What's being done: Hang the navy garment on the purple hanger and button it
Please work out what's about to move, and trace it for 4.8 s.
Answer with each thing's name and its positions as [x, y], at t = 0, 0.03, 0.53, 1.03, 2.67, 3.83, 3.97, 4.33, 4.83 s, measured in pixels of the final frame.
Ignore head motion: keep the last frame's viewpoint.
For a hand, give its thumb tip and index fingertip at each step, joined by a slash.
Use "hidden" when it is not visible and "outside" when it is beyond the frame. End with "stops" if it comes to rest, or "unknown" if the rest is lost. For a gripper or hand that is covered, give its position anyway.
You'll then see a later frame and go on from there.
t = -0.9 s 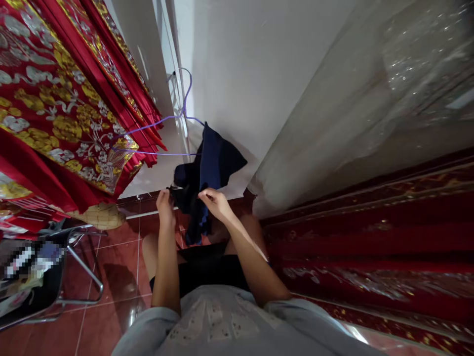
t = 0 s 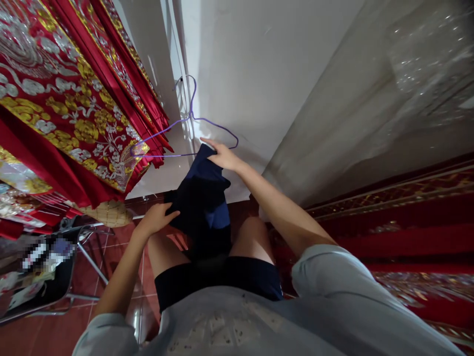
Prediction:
navy garment: [201, 198] [201, 199] [205, 186] [203, 188] [217, 173] [182, 228] [183, 223] [192, 197] [207, 168]
purple hanger: [188, 131] [188, 131] [210, 126] [209, 127] [198, 128] [173, 191] [169, 197] [158, 166] [189, 114]
left hand: [181, 212]/[178, 214] [179, 212]/[175, 214] [162, 180]/[160, 183] [159, 189]/[155, 192] [159, 148]/[157, 153] [175, 205]/[179, 202] [173, 199]/[177, 198] [154, 153]/[143, 140] [182, 177]/[183, 165]
right hand: [208, 158]/[198, 148] [207, 160]/[198, 151] [234, 152]/[244, 157] [232, 151]/[245, 158] [252, 141]/[241, 140] [205, 190]/[200, 168] [208, 185]/[208, 190] [229, 153]/[226, 157] [275, 108]/[259, 110]

